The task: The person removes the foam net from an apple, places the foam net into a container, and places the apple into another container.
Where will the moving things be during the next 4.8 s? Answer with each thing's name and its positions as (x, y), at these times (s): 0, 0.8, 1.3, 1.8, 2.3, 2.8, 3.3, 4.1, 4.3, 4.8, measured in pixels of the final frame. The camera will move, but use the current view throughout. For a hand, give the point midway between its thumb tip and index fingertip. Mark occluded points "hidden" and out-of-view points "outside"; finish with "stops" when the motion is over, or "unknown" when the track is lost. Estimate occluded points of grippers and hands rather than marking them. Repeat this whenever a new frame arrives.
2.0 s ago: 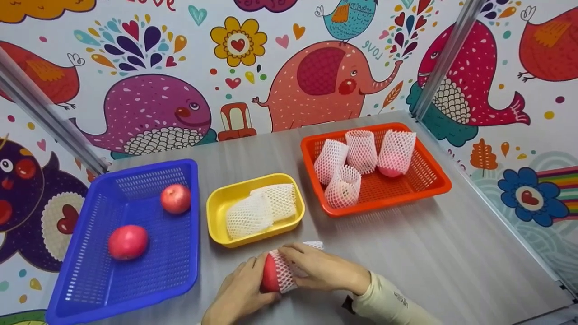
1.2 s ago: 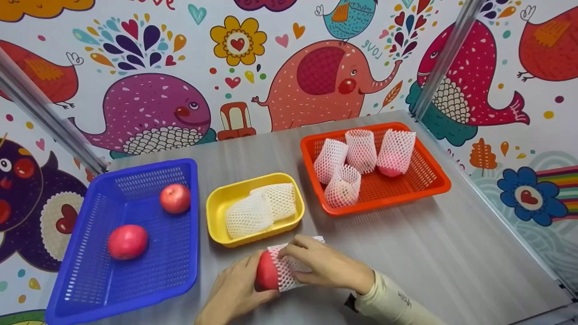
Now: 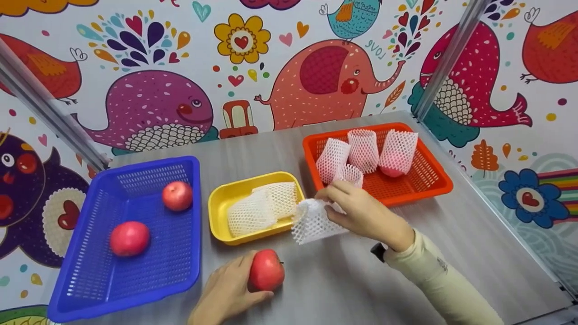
red apple: (266, 270) (265, 271) (264, 272) (262, 273) (264, 273) (266, 272) (213, 222) (135, 188) (137, 194) (139, 198)
white foam net: (317, 221) (248, 196) (257, 203) (253, 197) (260, 191) stops
left hand: (265, 277) (264, 278) (263, 278) (262, 280) (264, 280) (265, 278) (217, 228) (135, 200) (134, 203) (134, 206)
right hand: (320, 210) (243, 179) (250, 205) (257, 195) (290, 222) (304, 237) (303, 242) (312, 258) (314, 261) (315, 267)

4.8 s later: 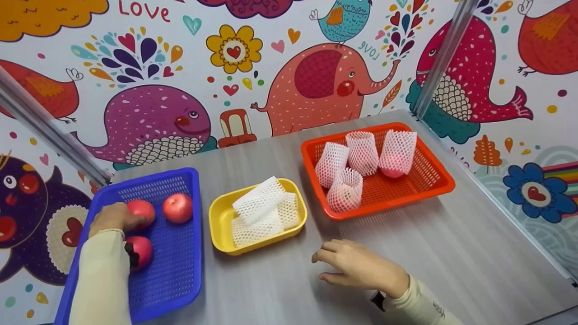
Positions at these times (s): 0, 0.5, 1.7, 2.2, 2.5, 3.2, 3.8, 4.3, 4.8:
red apple: (139, 213) (127, 223) stops
mottled pink-red apple: (394, 166) (394, 166) (394, 166) (394, 166) (393, 166) (392, 165) (395, 166) (391, 158) (361, 160)
white foam net: (398, 151) (398, 151) (398, 151) (398, 151) (398, 151) (396, 155) (401, 159) (393, 154) (365, 158)
left hand: (135, 221) (147, 229) (236, 280) (237, 283) (239, 284) (239, 291) (238, 292) (240, 292) (244, 290)
right hand: (317, 274) (315, 278) (313, 273) (348, 213) (371, 179) (387, 163) (396, 174) (386, 159) (363, 164)

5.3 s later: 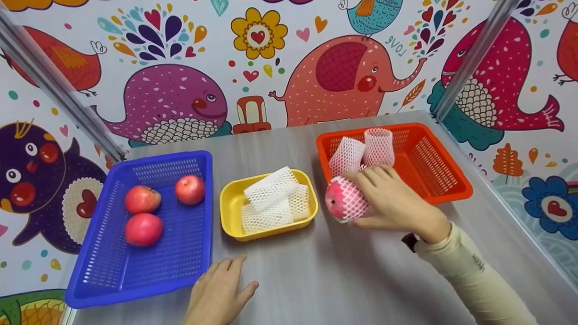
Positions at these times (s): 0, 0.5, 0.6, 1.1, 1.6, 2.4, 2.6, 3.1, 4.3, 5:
mottled pink-red apple: (344, 200) (318, 231) (314, 239) (300, 261) (299, 259) (291, 266) (289, 267) (286, 269) (274, 269) (271, 269)
white foam net: (350, 199) (324, 230) (321, 239) (305, 261) (303, 259) (298, 266) (297, 268) (297, 271) (289, 210) (272, 208)
left hand: (252, 276) (255, 278) (256, 278) (258, 279) (259, 280) (275, 271) (279, 273) (282, 273) (273, 274) (270, 275)
right hand: (345, 204) (318, 235) (313, 242) (300, 264) (300, 263) (293, 269) (291, 270) (291, 272) (310, 212) (283, 216)

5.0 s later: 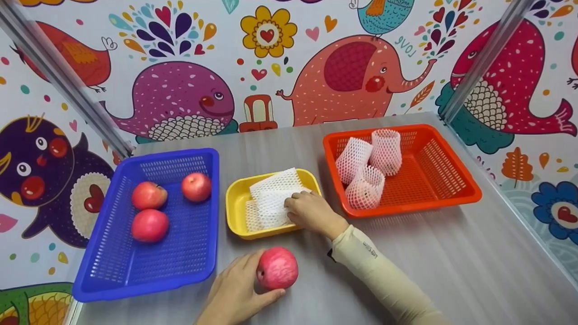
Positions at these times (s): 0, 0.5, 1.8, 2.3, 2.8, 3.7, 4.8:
mottled pink-red apple: (277, 268) (278, 268) (221, 233) (188, 213) (192, 221) stops
left hand: (275, 274) (276, 275) (220, 238) (184, 220) (184, 227) (234, 250) (253, 268)
right hand: (289, 215) (292, 219) (331, 246) (332, 250) (335, 252) (332, 253) (373, 191)

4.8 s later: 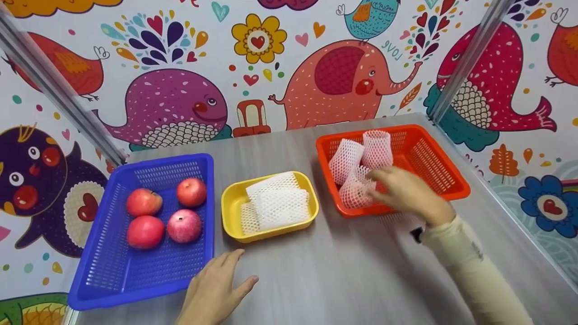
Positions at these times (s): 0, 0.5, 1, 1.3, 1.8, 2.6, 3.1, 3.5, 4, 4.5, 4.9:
red apple with green stem hollow: (378, 160) (378, 160) (373, 158) (375, 158) (378, 147) (340, 207) (309, 255) (306, 265) (305, 262) (307, 260) (302, 260)
white foam net: (377, 150) (377, 150) (370, 148) (373, 147) (374, 138) (327, 210) (297, 259) (295, 270) (295, 266) (295, 264) (291, 265)
left hand: (250, 269) (249, 273) (248, 275) (249, 275) (254, 273) (255, 276) (254, 279) (254, 280) (254, 280) (266, 272) (268, 278)
right hand: (366, 190) (383, 154) (367, 163) (373, 160) (377, 150) (336, 211) (308, 259) (304, 270) (304, 268) stops

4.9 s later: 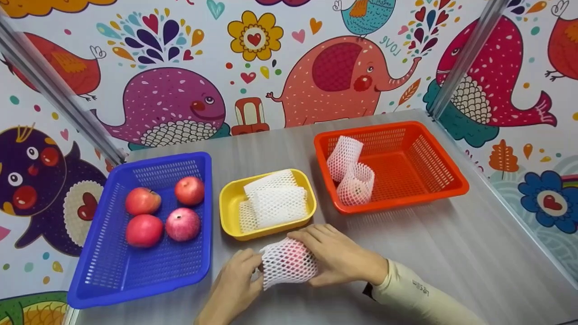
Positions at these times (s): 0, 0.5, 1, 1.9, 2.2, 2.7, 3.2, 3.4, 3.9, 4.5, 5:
red apple with green stem hollow: (298, 258) (288, 261) (277, 265) (257, 265) (256, 269) (252, 272) (252, 272) (252, 271) (257, 269) (252, 265) (179, 241)
white foam net: (287, 263) (282, 268) (278, 271) (305, 243) (283, 207) (255, 201) (252, 210) stops
left hand: (266, 276) (283, 272) (281, 275) (258, 267) (257, 270) (253, 274) (253, 274) (254, 273) (259, 271) (252, 266) (181, 242)
right hand: (298, 263) (289, 268) (295, 265) (333, 233) (316, 206) (274, 195) (270, 211) (274, 207) (309, 218) (324, 234) (327, 238)

